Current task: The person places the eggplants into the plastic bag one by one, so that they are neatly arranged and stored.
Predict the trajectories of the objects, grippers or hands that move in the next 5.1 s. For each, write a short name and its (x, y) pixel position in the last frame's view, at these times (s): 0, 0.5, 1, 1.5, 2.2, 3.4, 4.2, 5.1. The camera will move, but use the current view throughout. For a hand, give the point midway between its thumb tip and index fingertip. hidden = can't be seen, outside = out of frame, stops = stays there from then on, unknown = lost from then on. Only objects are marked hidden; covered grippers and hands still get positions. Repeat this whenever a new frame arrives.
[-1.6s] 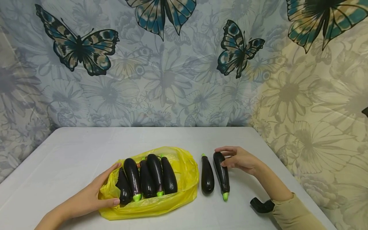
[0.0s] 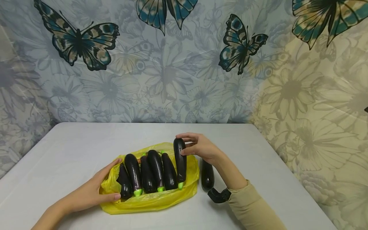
right hand: (184, 146) (183, 147) (182, 153) (200, 149) (214, 159) (211, 163) stops

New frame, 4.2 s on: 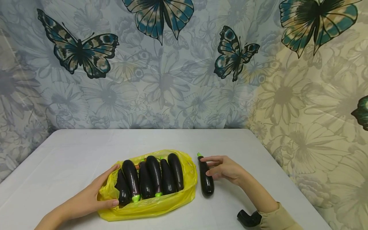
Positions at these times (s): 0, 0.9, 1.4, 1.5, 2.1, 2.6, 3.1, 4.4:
dark purple eggplant: (206, 177) (206, 177) (207, 177) (207, 175) (195, 167) (188, 169) (188, 173) (183, 173)
right hand: (209, 168) (209, 167) (209, 167) (209, 166) (198, 159) (191, 160) (190, 164) (187, 165)

